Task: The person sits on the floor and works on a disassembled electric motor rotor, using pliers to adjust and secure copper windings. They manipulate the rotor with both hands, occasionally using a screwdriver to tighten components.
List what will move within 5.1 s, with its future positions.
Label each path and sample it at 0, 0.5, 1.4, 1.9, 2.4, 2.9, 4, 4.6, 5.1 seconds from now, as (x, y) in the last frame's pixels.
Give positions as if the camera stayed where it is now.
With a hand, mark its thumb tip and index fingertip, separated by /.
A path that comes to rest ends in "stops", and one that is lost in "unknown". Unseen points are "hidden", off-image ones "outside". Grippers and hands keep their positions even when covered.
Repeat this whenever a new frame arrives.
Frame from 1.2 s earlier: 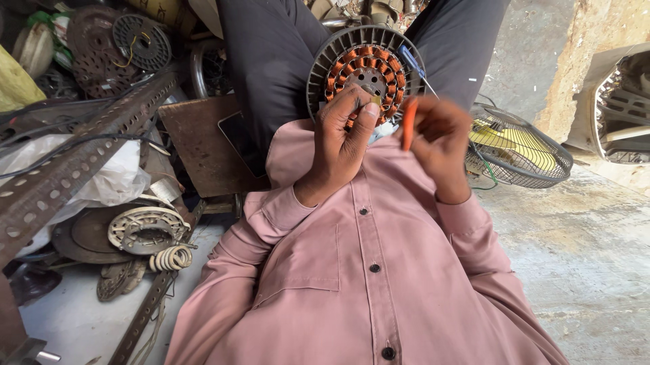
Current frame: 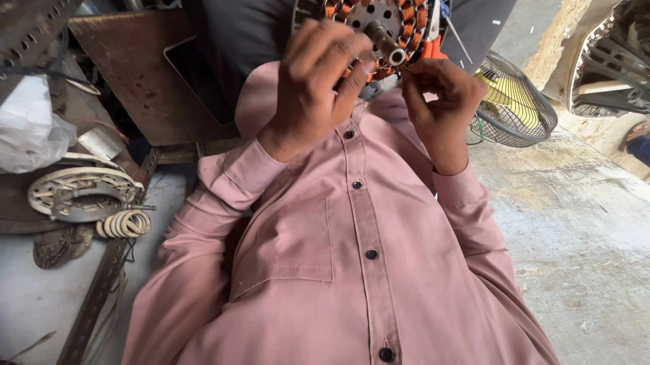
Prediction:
copper-wound motor rotor with shaft: (374, 25) (370, 32) (386, 40) (389, 45) (389, 46) (393, 50) (406, 42) (383, 39) (369, 31)
left hand: (372, 63)/(365, 49) (368, 50)/(364, 25) (380, 55)/(392, 30) (383, 52)/(397, 25) (379, 48)/(399, 28) (387, 58)/(386, 44) outside outside outside
right hand: (407, 74)/(411, 68) (394, 75)/(397, 68) (399, 67)/(401, 63) (407, 73)/(397, 67) (397, 67)/(397, 70) (398, 66)/(411, 68) (377, 136)/(412, 107) (380, 133)/(402, 105) (429, 114)/(450, 113)

